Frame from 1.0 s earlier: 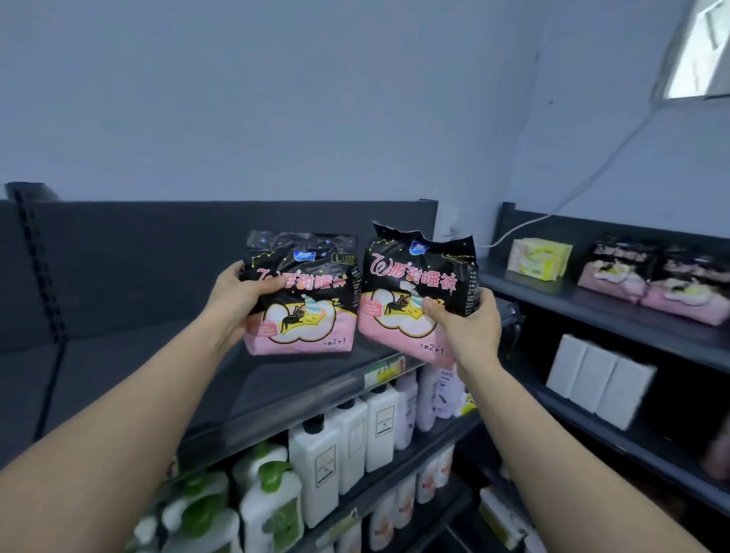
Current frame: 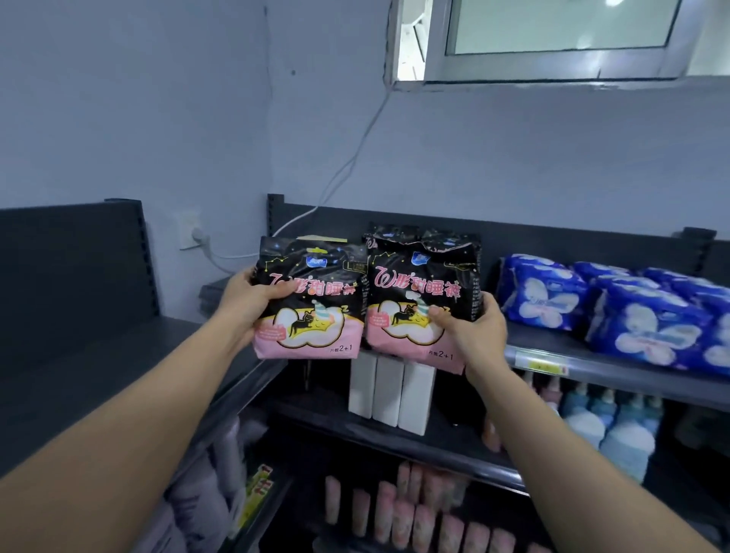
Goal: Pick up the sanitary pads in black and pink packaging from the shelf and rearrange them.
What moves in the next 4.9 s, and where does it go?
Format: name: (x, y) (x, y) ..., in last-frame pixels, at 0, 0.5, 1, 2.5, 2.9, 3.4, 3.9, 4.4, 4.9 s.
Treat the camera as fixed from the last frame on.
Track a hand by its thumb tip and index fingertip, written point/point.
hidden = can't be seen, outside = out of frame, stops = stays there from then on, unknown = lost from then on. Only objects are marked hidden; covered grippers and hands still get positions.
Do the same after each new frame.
black and pink sanitary pad pack: (310, 302) (364, 275) (380, 268) stops
black and pink sanitary pad pack: (420, 303) (448, 277) (449, 273) (446, 268) (450, 276) stops
left hand: (300, 288)/(285, 271) (353, 262)/(346, 250) (369, 254)/(356, 246) (376, 283)/(349, 250) (349, 309)/(332, 291) (133, 401)/(97, 371) unknown
right hand: (426, 308)/(455, 298) (452, 279)/(474, 272) (453, 280)/(468, 272) (461, 285)/(491, 263) (422, 308)/(428, 282) (266, 379)/(254, 341) unknown

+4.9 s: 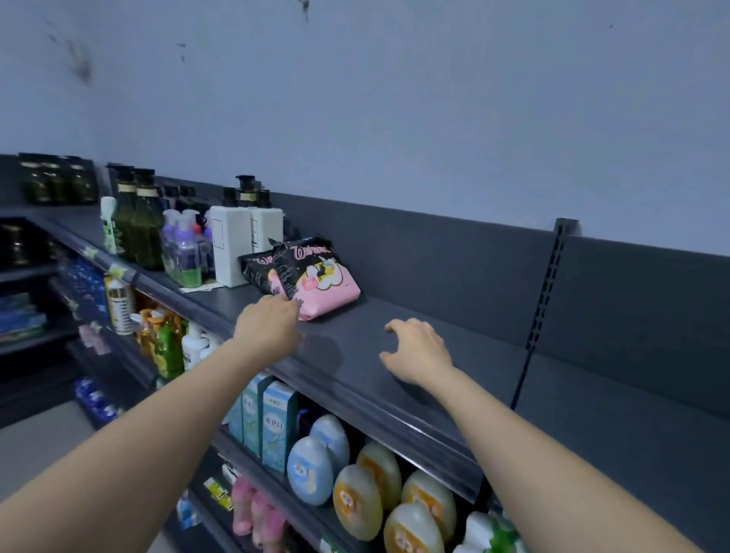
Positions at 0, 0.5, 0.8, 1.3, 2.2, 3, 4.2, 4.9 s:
black and pink sanitary pad pack: (318, 279) (322, 281) (348, 289) (362, 287) (586, 342) hidden hidden hidden
black and pink sanitary pad pack: (261, 271) (261, 271) (261, 271) (288, 280) (467, 299) outside hidden hidden
left hand: (298, 329)/(293, 313) (310, 258)/(269, 253) (317, 280)/(316, 266) (291, 267)/(273, 278) (444, 308)/(446, 268) outside unknown
right hand: (383, 351)/(387, 326) (346, 313)/(356, 295) (347, 280)/(375, 270) (357, 284)/(379, 274) (577, 352)/(626, 337) unknown

